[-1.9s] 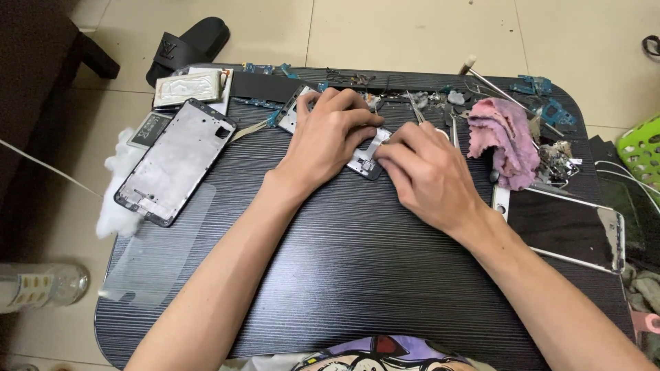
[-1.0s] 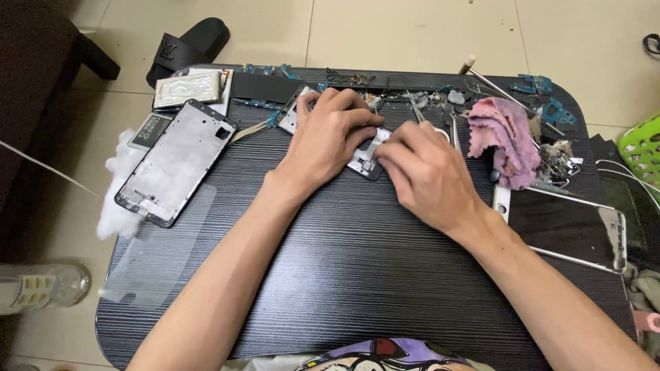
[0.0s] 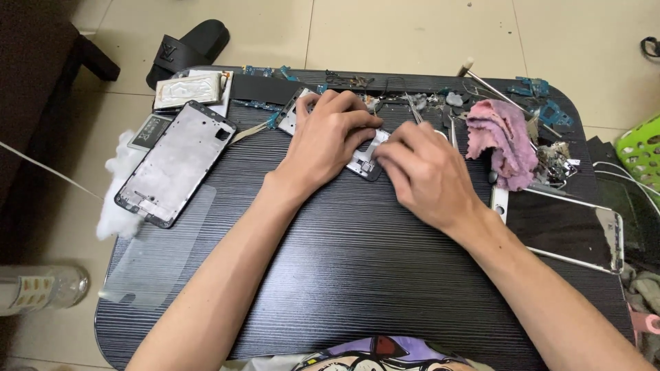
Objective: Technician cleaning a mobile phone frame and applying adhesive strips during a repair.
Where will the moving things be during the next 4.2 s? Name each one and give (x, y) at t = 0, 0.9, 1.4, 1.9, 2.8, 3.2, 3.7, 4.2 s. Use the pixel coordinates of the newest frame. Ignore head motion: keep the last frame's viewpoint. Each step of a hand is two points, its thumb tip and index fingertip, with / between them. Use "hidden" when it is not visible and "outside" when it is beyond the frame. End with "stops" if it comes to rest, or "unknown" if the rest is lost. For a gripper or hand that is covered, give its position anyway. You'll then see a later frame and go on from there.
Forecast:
small gray cotton wad: (374, 157) (377, 153) (375, 157) (383, 145) (381, 148) (380, 147) (376, 150) (382, 143)
right hand: (381, 154)/(378, 156) (386, 148)/(380, 150) (381, 153)/(377, 155) (392, 142)/(387, 145) (391, 144)/(384, 146) (388, 146)/(383, 148) (386, 149)/(380, 149) (394, 141)/(389, 143)

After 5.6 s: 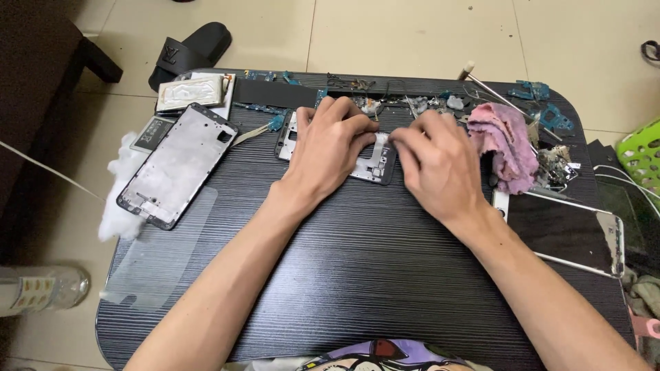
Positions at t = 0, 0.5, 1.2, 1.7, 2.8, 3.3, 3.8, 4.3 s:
right hand: (402, 139)/(398, 140) (395, 146)/(390, 144) (394, 147)/(387, 147) (402, 141)/(396, 142) (400, 139)/(396, 140) (402, 140)/(396, 141) (393, 148)/(385, 149) (397, 144)/(393, 143)

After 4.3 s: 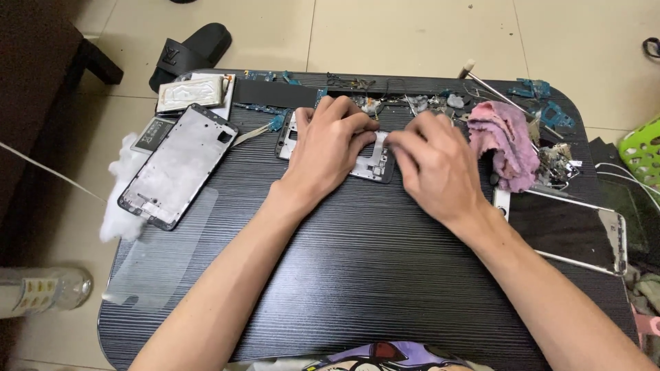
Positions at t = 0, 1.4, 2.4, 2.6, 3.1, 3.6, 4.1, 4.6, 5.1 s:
right hand: (397, 143)/(393, 142) (400, 138)/(396, 138) (400, 138)/(396, 139) (402, 136)/(399, 137) (401, 139)/(397, 139) (395, 142)/(392, 141) (393, 144)/(388, 144) (393, 149)/(384, 149) (390, 152)/(382, 151)

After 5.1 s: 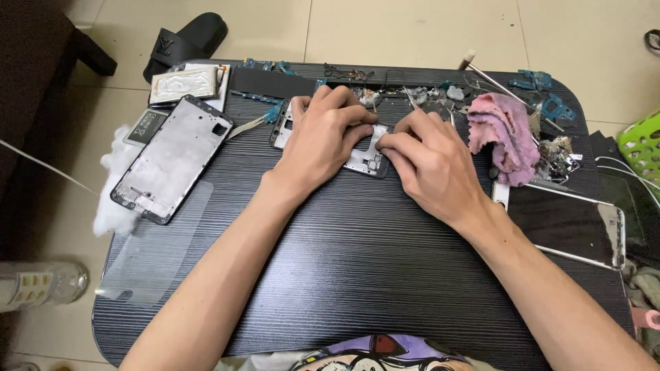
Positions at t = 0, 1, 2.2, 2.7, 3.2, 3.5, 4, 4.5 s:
small gray cotton wad: (378, 147) (381, 144) (390, 133) (384, 140) (381, 139) (387, 132) (380, 141) (380, 141)
right hand: (388, 145)/(380, 145) (390, 142)/(382, 144) (396, 131)/(395, 131) (393, 137)/(388, 137) (390, 138)/(385, 139) (395, 131)/(390, 131) (391, 137)/(385, 136) (390, 140)/(384, 139)

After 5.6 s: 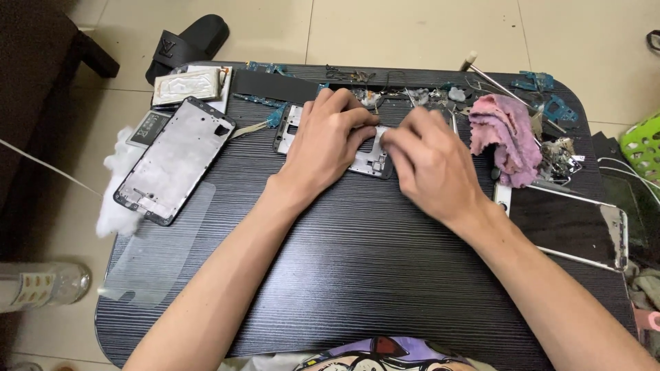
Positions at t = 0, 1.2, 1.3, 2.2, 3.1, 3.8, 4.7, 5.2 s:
small gray cotton wad: (384, 143) (375, 164) (380, 152) (377, 159) (373, 163) (379, 159) (381, 155) (389, 144)
right hand: (391, 139)/(385, 142) (380, 161)/(376, 163) (386, 148)/(382, 148) (382, 157)/(380, 157) (378, 161)/(372, 161) (381, 157)/(379, 157) (387, 151)/(385, 155) (395, 142)/(392, 144)

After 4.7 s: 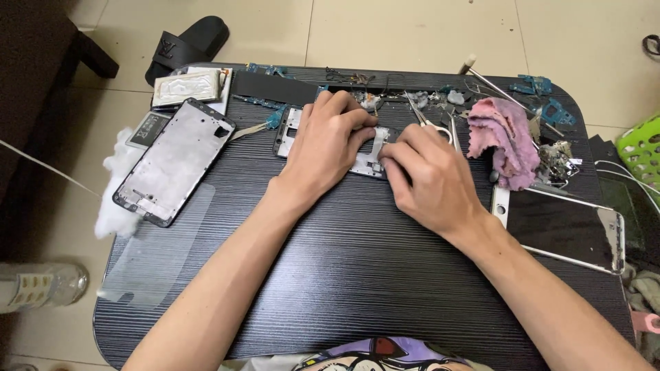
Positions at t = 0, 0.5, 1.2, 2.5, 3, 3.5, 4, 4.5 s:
small gray cotton wad: (381, 158) (388, 147) (387, 146) (426, 116) hidden hidden hidden hidden
small white-handled scissors: (424, 122) (424, 122) (424, 122) (424, 122) (427, 125) (445, 112) (437, 122) (434, 127)
left hand: (373, 129)/(373, 128) (372, 129)/(371, 124) (373, 128)/(373, 124) (360, 116)/(359, 110) stops
right hand: (387, 154)/(385, 157) (394, 145)/(392, 147) (394, 144)/(390, 147) (428, 121)/(430, 121) (424, 131)/(435, 128) (451, 120)/(448, 113) (432, 122)/(432, 117) (458, 135)/(468, 123)

